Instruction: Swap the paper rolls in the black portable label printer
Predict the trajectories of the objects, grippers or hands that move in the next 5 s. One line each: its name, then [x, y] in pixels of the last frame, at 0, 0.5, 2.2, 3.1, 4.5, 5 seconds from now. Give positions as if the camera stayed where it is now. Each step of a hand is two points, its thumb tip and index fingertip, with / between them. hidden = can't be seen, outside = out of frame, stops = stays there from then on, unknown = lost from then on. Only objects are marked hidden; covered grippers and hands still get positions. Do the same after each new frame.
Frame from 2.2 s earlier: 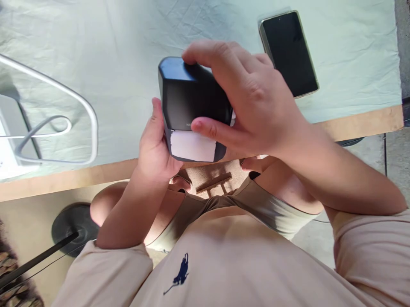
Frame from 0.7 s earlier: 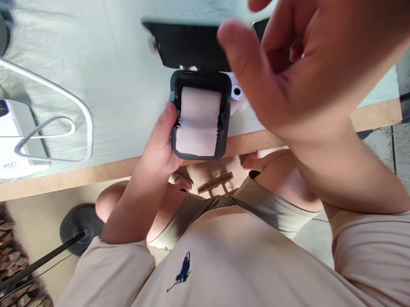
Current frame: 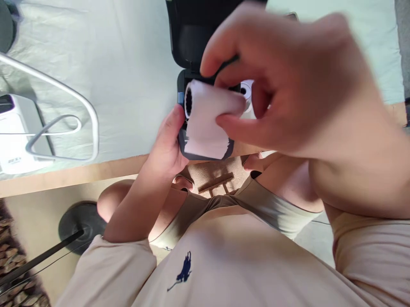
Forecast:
black portable label printer: [204, 111] [194, 101] [200, 111] [203, 104] [202, 112] [210, 111]
white paper roll with wide black core: [213, 102] [275, 26] hidden [254, 65] stops
white paper roll with narrow core: [246, 92] [246, 92] [222, 86] [209, 109] hidden [220, 104]
left hand: [177, 99]/[196, 96] [159, 83]/[194, 71] [185, 97]/[204, 101] [206, 126]/[197, 99] [178, 90]/[197, 97] [191, 100]/[208, 98]
right hand: [226, 115]/[200, 73] [255, 56]/[255, 34] [219, 98]/[201, 84] [266, 10]/outside [209, 116]/[199, 81] [222, 112]/[219, 98]

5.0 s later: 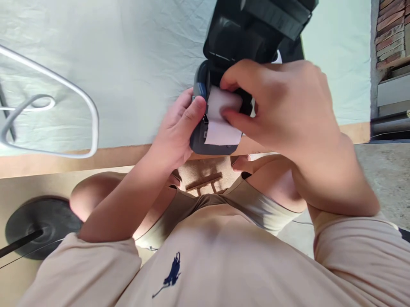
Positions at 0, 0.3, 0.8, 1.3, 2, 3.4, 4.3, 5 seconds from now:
black portable label printer: [218, 107] [218, 108] [202, 97] [204, 95] [208, 100] [213, 108] [216, 111] [220, 107]
white paper roll with wide black core: [263, 69] [263, 69] [263, 69] [263, 69] [235, 67] hidden hidden [222, 102]
white paper roll with narrow core: [224, 102] [238, 99] [270, 91] [246, 112] stops
left hand: [200, 92]/[217, 93] [203, 95]/[207, 88] [163, 77]/[200, 75] [168, 76]/[208, 70] [177, 80]/[195, 81] [205, 110]/[212, 100] [187, 92]/[193, 111] [198, 97]/[213, 95]

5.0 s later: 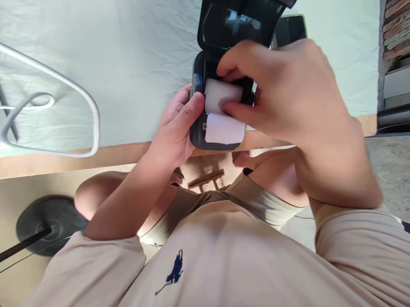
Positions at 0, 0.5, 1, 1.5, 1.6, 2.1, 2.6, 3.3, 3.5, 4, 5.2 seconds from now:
black portable label printer: [221, 101] [212, 94] [205, 91] [207, 89] [207, 89] [215, 95] [219, 99] [219, 99] [221, 100] [218, 104] [221, 100]
white paper roll with wide black core: [224, 96] [306, 25] [258, 67] [259, 64] stops
white paper roll with narrow core: [248, 105] [248, 105] [248, 105] [258, 94] [262, 86] [239, 82] [230, 84] [223, 97] hidden hidden [226, 93]
left hand: [198, 91]/[214, 88] [185, 76]/[209, 75] [174, 72]/[206, 66] [174, 73]/[212, 67] [175, 72]/[212, 68] [196, 84]/[210, 80] [203, 92]/[213, 85] [220, 117]/[212, 91] [215, 118]/[209, 85] [210, 105]/[216, 92] [198, 82]/[216, 88]
right hand: [231, 104]/[219, 83] outside [268, 78]/[265, 41] [246, 114]/[245, 80] [255, 107]/[267, 53] [243, 96]/[245, 66] [227, 93]/[231, 87] [302, 3]/outside [246, 84]/[233, 52] [220, 115]/[209, 95] unknown

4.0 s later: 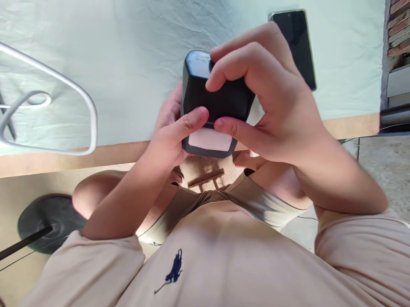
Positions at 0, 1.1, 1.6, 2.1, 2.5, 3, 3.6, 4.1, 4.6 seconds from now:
black portable label printer: [215, 102] [218, 99] [223, 104] [208, 99] [191, 88] [194, 90] [209, 99] [211, 99] [212, 100]
white paper roll with wide black core: [257, 61] [257, 61] [257, 61] [257, 61] [257, 61] [255, 60] [225, 77] [215, 86] [216, 99]
white paper roll with narrow core: hidden [222, 92] [226, 102] [335, 31] [244, 111] [256, 112] stops
left hand: [207, 103]/[213, 91] [195, 80]/[213, 86] [206, 92]/[219, 87] [173, 76]/[207, 80] [159, 64]/[198, 63] [155, 67]/[194, 68] [190, 84]/[202, 80] [185, 78]/[203, 83] [215, 115]/[208, 89]

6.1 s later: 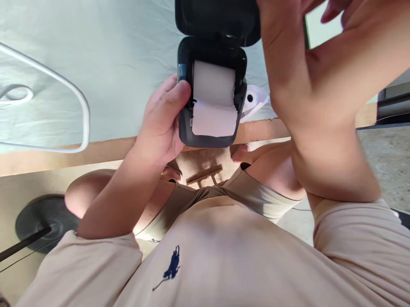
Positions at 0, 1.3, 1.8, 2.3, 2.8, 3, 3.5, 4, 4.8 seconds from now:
black portable label printer: [211, 92] [202, 85] [201, 85] [201, 91] [206, 96] [210, 97] [215, 91] [211, 94] [203, 95]
white paper roll with wide black core: [214, 84] [272, 24] [257, 57] stops
white paper roll with narrow core: [252, 102] [252, 102] [253, 107] [280, 127] [305, 191] [308, 202] [286, 188] [255, 176] [259, 182]
left hand: [177, 58]/[207, 62] [172, 62]/[201, 55] [170, 66]/[198, 73] [173, 66]/[198, 76] [182, 65]/[214, 69] [186, 64]/[215, 69] [181, 58]/[215, 58] [170, 58]/[229, 70] [175, 73]/[206, 72]
right hand: [219, 58]/[213, 55] [254, 62]/[259, 16] [256, 113]/[236, 103] [271, 134]/[285, 113] [310, 187]/[304, 173] [316, 198]/[305, 186] [294, 181]/[278, 176] [256, 171]/[245, 169] [260, 180]/[247, 172]

